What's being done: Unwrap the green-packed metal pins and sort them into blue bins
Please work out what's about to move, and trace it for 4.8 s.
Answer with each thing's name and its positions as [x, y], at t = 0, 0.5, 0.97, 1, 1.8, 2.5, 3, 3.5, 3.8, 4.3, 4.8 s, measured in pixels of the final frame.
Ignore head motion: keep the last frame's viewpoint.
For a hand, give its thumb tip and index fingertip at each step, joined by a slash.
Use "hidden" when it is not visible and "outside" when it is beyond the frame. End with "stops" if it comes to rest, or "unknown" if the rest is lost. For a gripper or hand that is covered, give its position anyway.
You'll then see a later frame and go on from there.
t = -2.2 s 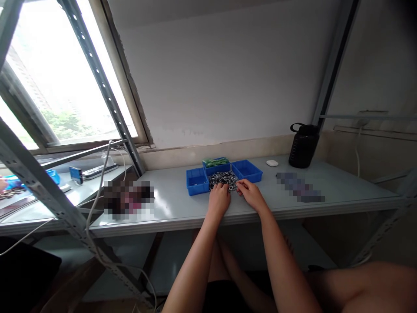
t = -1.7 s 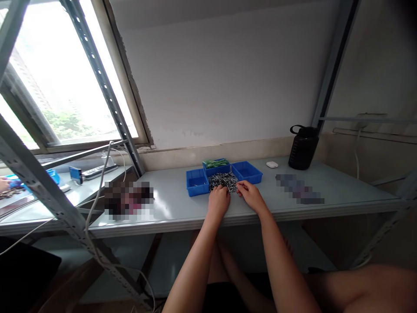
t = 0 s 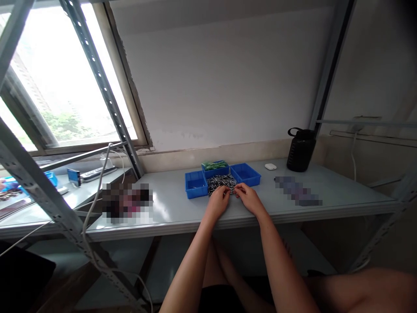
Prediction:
left hand: [228, 192]/[231, 192] [227, 191]/[231, 191] [226, 191]/[231, 191] [226, 191]/[231, 191] [227, 192]/[231, 192] [228, 193]/[232, 192] [229, 193]/[232, 192] [229, 193]/[232, 192] [228, 192]/[232, 191] [227, 190]/[229, 189] [191, 181]/[189, 178]

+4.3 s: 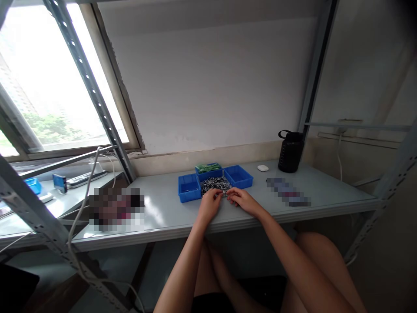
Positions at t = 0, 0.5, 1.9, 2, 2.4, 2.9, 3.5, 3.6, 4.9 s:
left hand: [221, 194]/[223, 193] [185, 186]/[183, 182] [182, 187]/[180, 194] [182, 188]/[180, 194] [182, 190]/[180, 195] [181, 189]/[180, 193] [194, 191]/[195, 188] [216, 199]/[218, 197] [214, 199]/[217, 199]

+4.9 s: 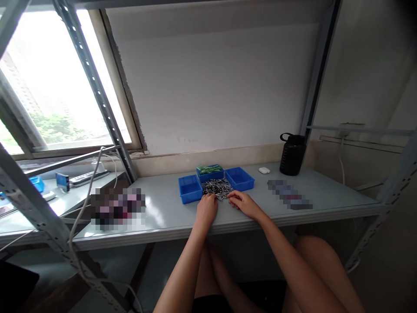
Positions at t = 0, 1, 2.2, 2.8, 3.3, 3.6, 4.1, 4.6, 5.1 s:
left hand: [214, 200]/[217, 200] [217, 198]/[222, 199] [223, 205]/[227, 201] [224, 202]/[225, 203] [222, 201]/[224, 201] [220, 201]/[224, 201] [223, 202]/[225, 199] [224, 204]/[226, 203] [222, 202]/[223, 203]

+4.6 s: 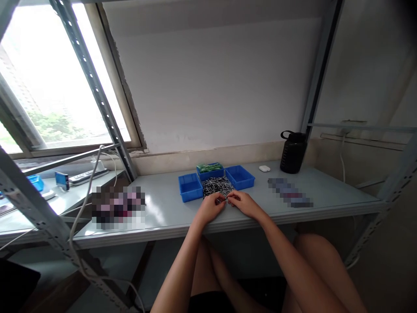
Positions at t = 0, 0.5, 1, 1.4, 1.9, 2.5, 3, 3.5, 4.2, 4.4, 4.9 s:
small metal pin: [226, 198] [225, 198] [225, 199] [225, 198] [226, 197] [225, 198] [201, 184] hidden hidden hidden hidden
left hand: [224, 203]/[227, 202] [222, 201]/[224, 201] [222, 202]/[224, 202] [223, 201]/[225, 200] [223, 201]/[225, 201] [223, 200]/[225, 201] [204, 187]/[205, 187] [219, 194]/[220, 194] [218, 202]/[219, 203] [219, 200]/[221, 201] [223, 197]/[222, 196]
right hand: [229, 199]/[226, 200] [227, 200]/[226, 203] [228, 199]/[227, 202] [228, 199]/[228, 202] [228, 198]/[229, 202] [228, 198]/[229, 202] [229, 197]/[228, 200] [230, 195]/[227, 191] [226, 196]/[222, 195] stops

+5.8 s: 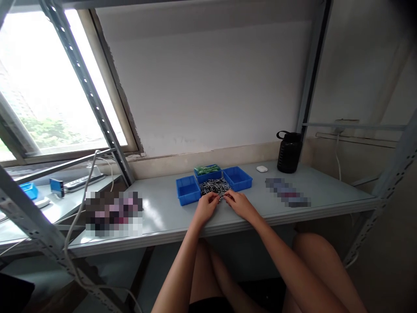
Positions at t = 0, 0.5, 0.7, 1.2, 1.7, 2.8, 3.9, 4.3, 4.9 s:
small metal pin: [222, 197] [221, 196] [222, 195] [222, 198] [222, 197] [221, 198] [229, 193] [233, 189] hidden
right hand: [226, 197]/[224, 198] [227, 197]/[222, 195] [226, 198]/[222, 198] [223, 202]/[220, 203] [225, 199]/[221, 198] [224, 200]/[222, 200] [230, 193]/[227, 185] [234, 188]/[236, 177] [229, 196]/[225, 194]

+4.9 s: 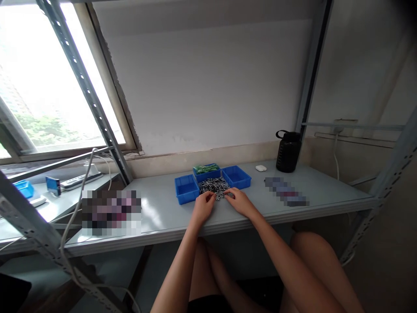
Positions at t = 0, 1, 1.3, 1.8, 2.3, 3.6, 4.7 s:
left hand: [215, 195]/[218, 198] [211, 203]/[216, 200] [213, 202]/[219, 200] [217, 202]/[221, 201] [220, 203]/[223, 201] [220, 201]/[222, 202] [218, 199]/[221, 200]
right hand: [227, 195]/[223, 193] [225, 202]/[221, 200] [225, 201]/[221, 200] [224, 203]/[218, 201] [225, 200]/[223, 203] [225, 199]/[222, 201] [226, 200]/[223, 195]

